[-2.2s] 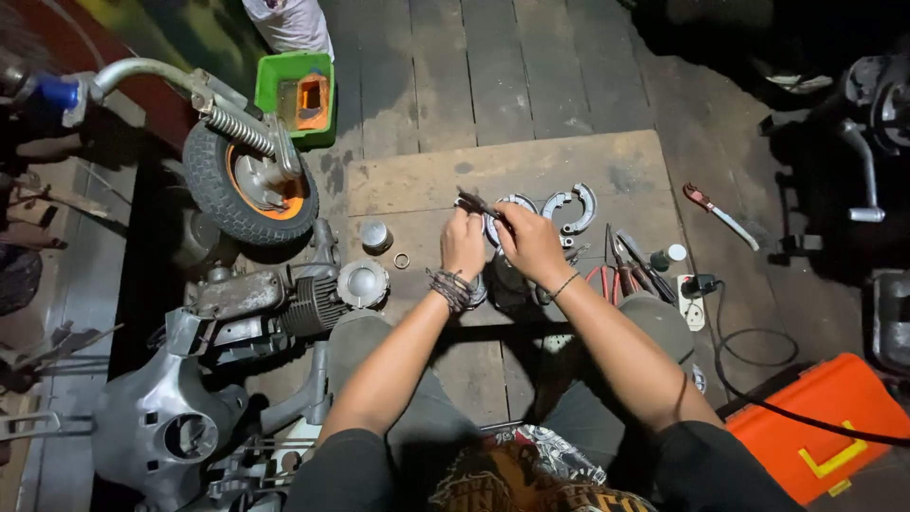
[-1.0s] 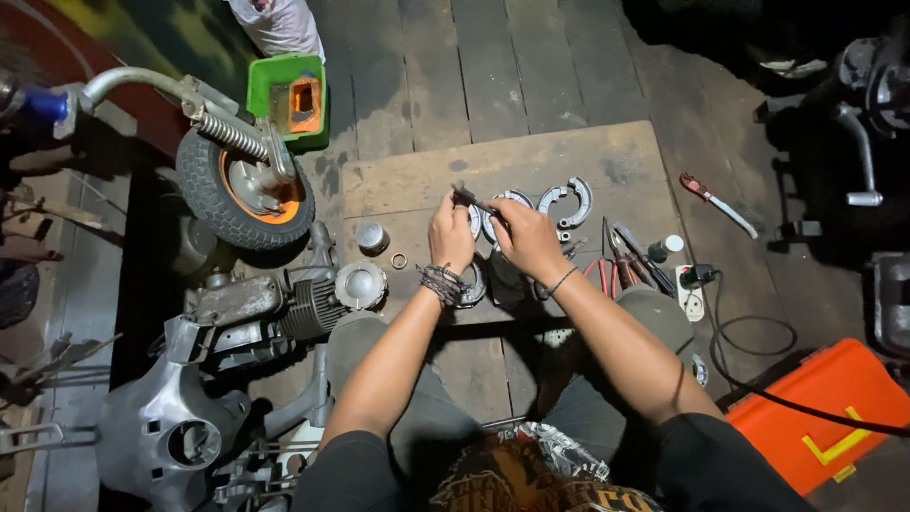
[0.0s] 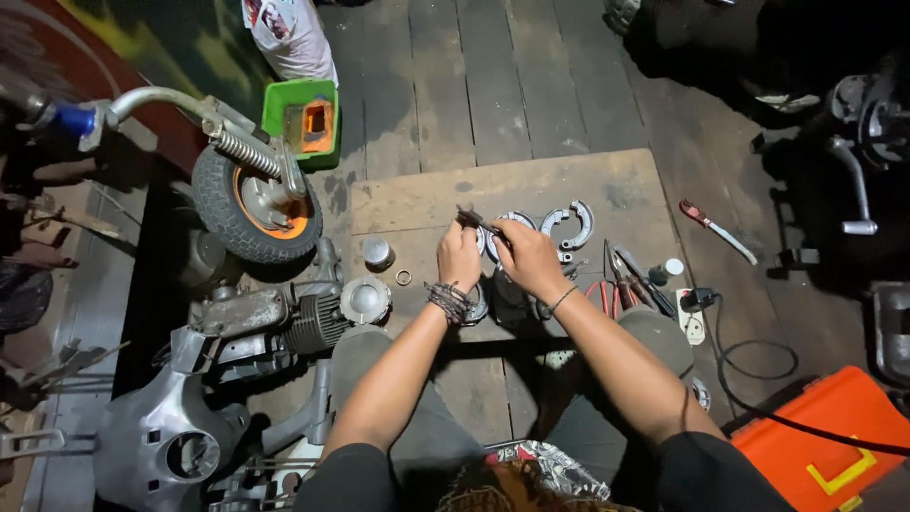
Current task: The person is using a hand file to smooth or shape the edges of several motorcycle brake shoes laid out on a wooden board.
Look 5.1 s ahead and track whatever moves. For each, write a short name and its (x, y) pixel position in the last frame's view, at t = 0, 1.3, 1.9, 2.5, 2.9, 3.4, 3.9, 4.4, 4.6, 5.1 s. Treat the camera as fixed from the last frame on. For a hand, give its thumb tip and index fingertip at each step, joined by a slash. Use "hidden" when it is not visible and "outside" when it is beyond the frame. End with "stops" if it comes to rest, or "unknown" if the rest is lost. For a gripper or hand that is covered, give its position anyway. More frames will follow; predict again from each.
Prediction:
dark hand file with abrasive sheet: (479, 223) (614, 240) (602, 225) (596, 225) (605, 221) (536, 198) (482, 231) (504, 240) (520, 230) (509, 233)
curved silver brake shoe: (481, 240) (514, 249) (457, 221) (460, 236) (459, 234) (455, 236) (451, 238) stops
curved silver brake shoe: (584, 225) (584, 225) (584, 225) (584, 225) (598, 219) (518, 204) (458, 234) (503, 281) (492, 263) (482, 269)
left hand: (470, 229)/(473, 224) (506, 269)/(517, 233) (468, 261)/(467, 231) (466, 269)/(469, 248) (466, 270)/(465, 255) (474, 236)/(450, 226) (469, 224)/(469, 206) (503, 252)/(499, 240) (493, 245)/(491, 227) (481, 257)/(483, 244)
right hand: (494, 238)/(488, 226) (606, 264)/(620, 256) (591, 243)/(610, 246) (588, 241)/(601, 247) (593, 242)/(615, 239) (535, 226)/(542, 208) (492, 267)/(491, 245) (517, 247)/(513, 239) (533, 239)/(535, 235) (519, 243)/(514, 233)

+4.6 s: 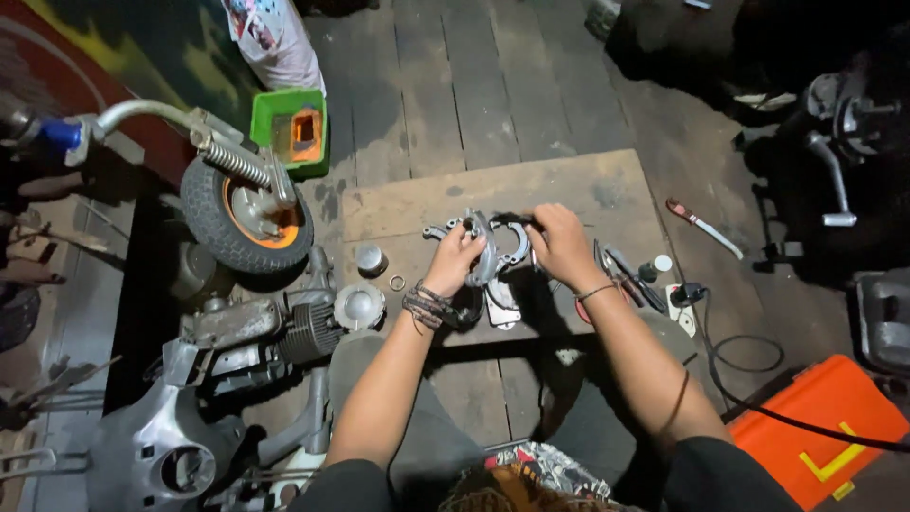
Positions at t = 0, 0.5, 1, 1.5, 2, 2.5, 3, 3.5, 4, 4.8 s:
dark hand file with abrasive sheet: (512, 219) (501, 223) (475, 246) (476, 247) (484, 238) (488, 228) (491, 227) (493, 231) (489, 228) (491, 220)
curved silver brake shoe: (485, 252) (476, 259) (478, 274) (478, 268) (483, 260) (474, 252) (475, 252) (473, 251) (477, 253) (466, 229)
left hand: (485, 237)/(482, 220) (473, 250)/(475, 237) (478, 259)/(481, 260) (500, 264)/(490, 261) (493, 272)/(480, 270) (480, 267)/(470, 258) (488, 259)/(472, 260) (488, 254)/(468, 265) (481, 242)/(477, 262) (477, 229)/(476, 216)
right hand: (525, 228)/(528, 224) (511, 234)/(506, 224) (485, 247)/(487, 237) (479, 252)/(489, 237) (485, 245)/(505, 235) (496, 238)/(510, 231) (494, 237)/(502, 228) (498, 236)/(501, 228) (492, 236)/(503, 237) (505, 230)/(504, 223)

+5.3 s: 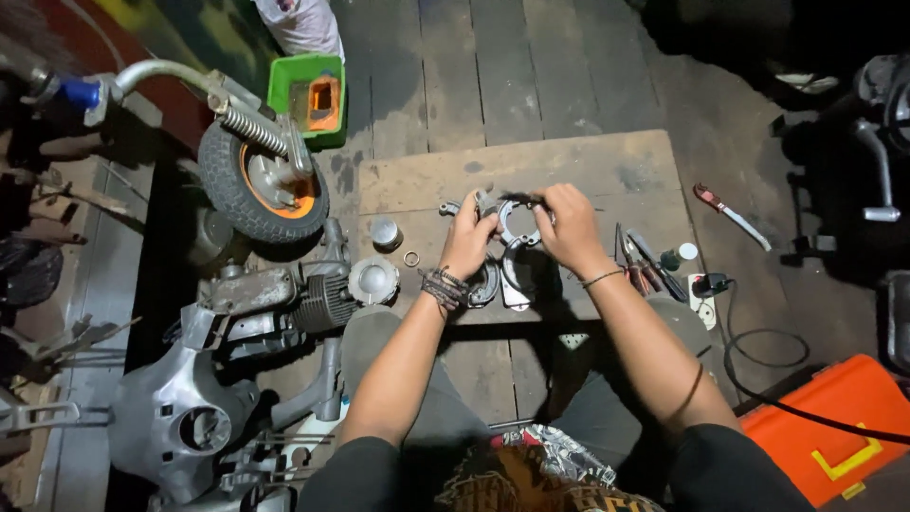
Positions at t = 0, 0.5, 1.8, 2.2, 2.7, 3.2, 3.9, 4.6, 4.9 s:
curved silver brake shoe: (486, 208) (493, 220) (501, 223) (503, 225) (503, 224) (504, 225) (493, 220) (502, 225) (497, 220)
left hand: (493, 214)/(492, 190) (517, 228)/(490, 199) (514, 234)/(495, 233) (519, 235)/(510, 219) (516, 233)/(504, 213) (519, 237)/(506, 214) (507, 226)/(493, 204) (515, 232)/(502, 219) (510, 229)/(496, 205)

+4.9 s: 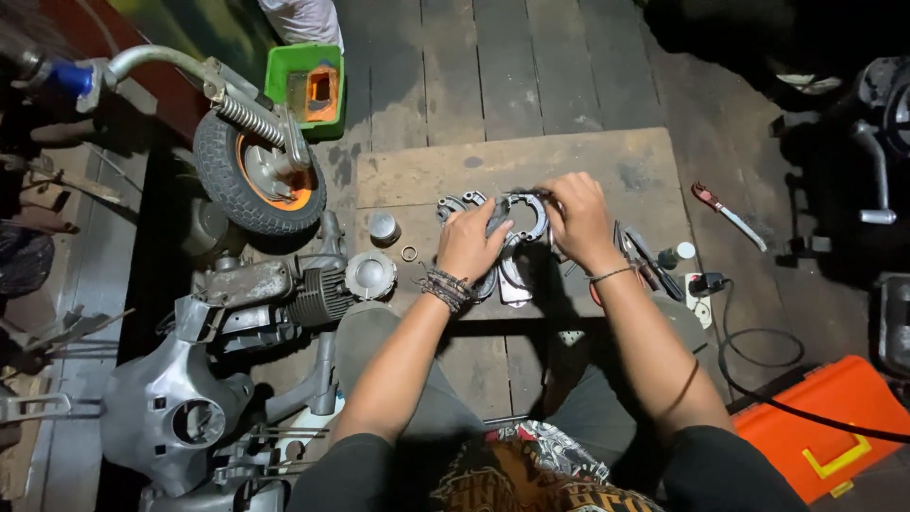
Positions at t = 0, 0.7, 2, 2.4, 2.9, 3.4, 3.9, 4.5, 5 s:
dark hand file with abrasive sheet: (528, 192) (531, 189) (512, 204) (511, 209) (509, 202) (510, 203) (510, 201) (501, 205) (502, 208)
curved silver brake shoe: (498, 216) (499, 213) (502, 224) (498, 226) (501, 229) (503, 229) (504, 226) (510, 239) (508, 243)
left hand: (511, 226)/(497, 201) (512, 222)/(497, 201) (508, 223)/(506, 214) (505, 219)/(504, 208) (497, 212)/(491, 200) (500, 213)/(498, 206) (498, 212)/(495, 205) (506, 220)/(501, 233) (501, 221)/(496, 232)
right hand: (542, 201)/(537, 192) (545, 199)/(545, 190) (528, 215)/(529, 213) (525, 216)/(530, 217) (524, 211)/(516, 194) (526, 214)/(517, 189) (528, 214)/(518, 190) (521, 219)/(509, 192) (520, 220)/(510, 197)

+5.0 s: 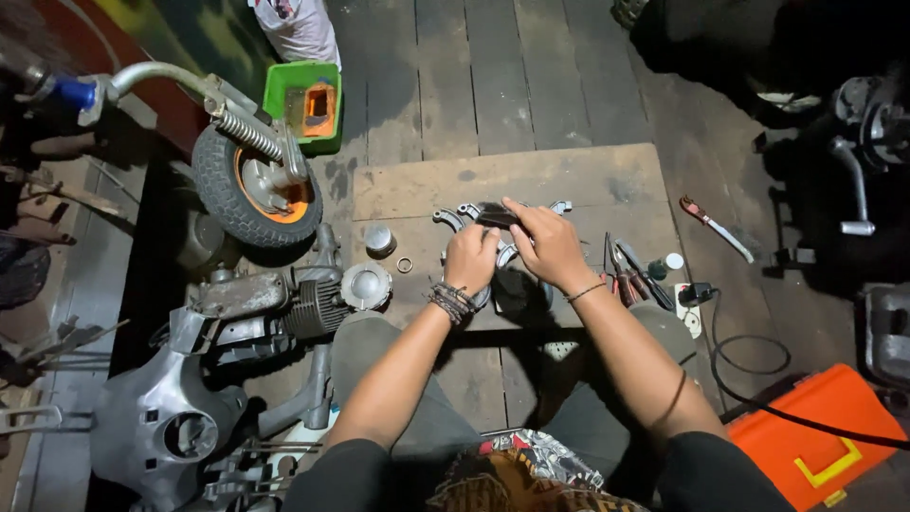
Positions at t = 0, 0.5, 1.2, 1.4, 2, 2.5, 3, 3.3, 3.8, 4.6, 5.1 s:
curved silver brake shoe: (502, 250) (500, 246) (503, 251) (503, 249) (500, 246) (503, 251) (503, 251) (502, 248) (502, 251) (478, 230) (473, 245)
left hand: (495, 229)/(490, 241) (490, 217)/(493, 219) (502, 236)/(496, 246) (495, 222)/(495, 231) (494, 224)/(494, 224) (497, 229)/(490, 240) (499, 232)/(493, 243) (491, 225)/(494, 227) (494, 231)/(488, 242) (474, 219)/(484, 233) (466, 217)/(473, 229)

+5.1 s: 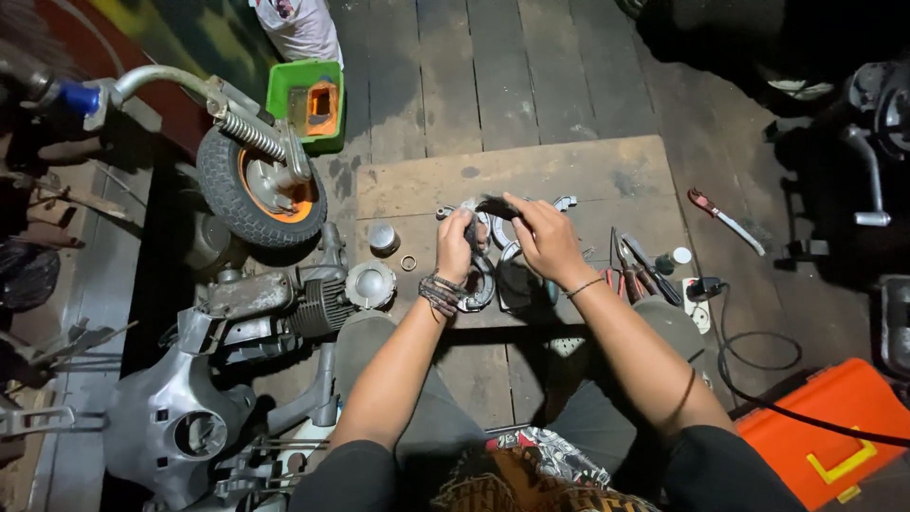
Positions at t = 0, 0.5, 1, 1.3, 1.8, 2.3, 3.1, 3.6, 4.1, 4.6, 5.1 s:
dark hand file with abrasive sheet: (495, 208) (493, 209) (491, 211) (492, 210) (494, 206) (492, 204) (489, 205) (487, 207) (491, 205) (491, 211) (490, 226)
curved silver brake shoe: (476, 242) (484, 249) (481, 233) (490, 233) (489, 247) (490, 252) (497, 257) (493, 259) (487, 254) (486, 259) (481, 260)
left hand: (469, 214)/(476, 226) (475, 215)/(479, 224) (488, 222)/(486, 225) (501, 231)/(500, 217) (487, 223)/(475, 207) (478, 214)/(473, 208) (491, 218)/(489, 213) (485, 216)/(487, 212) (466, 205)/(469, 206) (460, 203)/(471, 205) (475, 209)/(479, 216)
right hand: (519, 218)/(505, 199) (511, 223)/(498, 202) (511, 224)/(497, 202) (515, 223)/(501, 202) (514, 222)/(503, 196) (512, 224)/(501, 195) (512, 227)/(497, 198) (508, 227)/(496, 201) (512, 226)/(500, 206) (514, 224)/(509, 212) (507, 233)/(501, 224)

